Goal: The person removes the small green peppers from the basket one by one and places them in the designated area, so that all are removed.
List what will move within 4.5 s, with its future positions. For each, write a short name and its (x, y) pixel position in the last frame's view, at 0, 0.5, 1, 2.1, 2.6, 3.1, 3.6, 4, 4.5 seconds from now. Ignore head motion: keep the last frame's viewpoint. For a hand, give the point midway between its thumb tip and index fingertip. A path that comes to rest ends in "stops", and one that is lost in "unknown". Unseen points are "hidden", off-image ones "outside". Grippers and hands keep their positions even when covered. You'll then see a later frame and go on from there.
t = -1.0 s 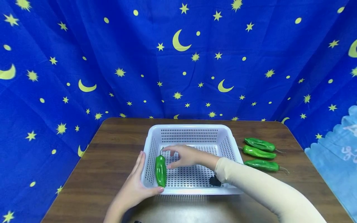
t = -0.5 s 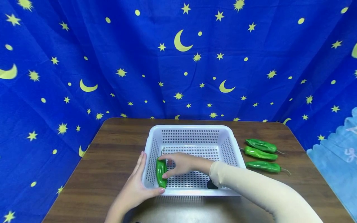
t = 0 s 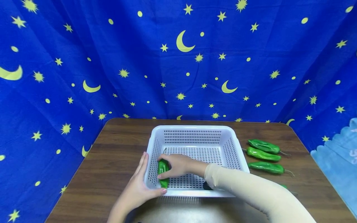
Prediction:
green pepper: (163, 172) (170, 167) (175, 157) (244, 143) (287, 160) (302, 174) (299, 179) (301, 180) (298, 178)
right hand: (156, 169) (160, 167) (166, 155) (235, 137) (279, 152) (293, 164) (290, 169) (290, 171) (287, 169)

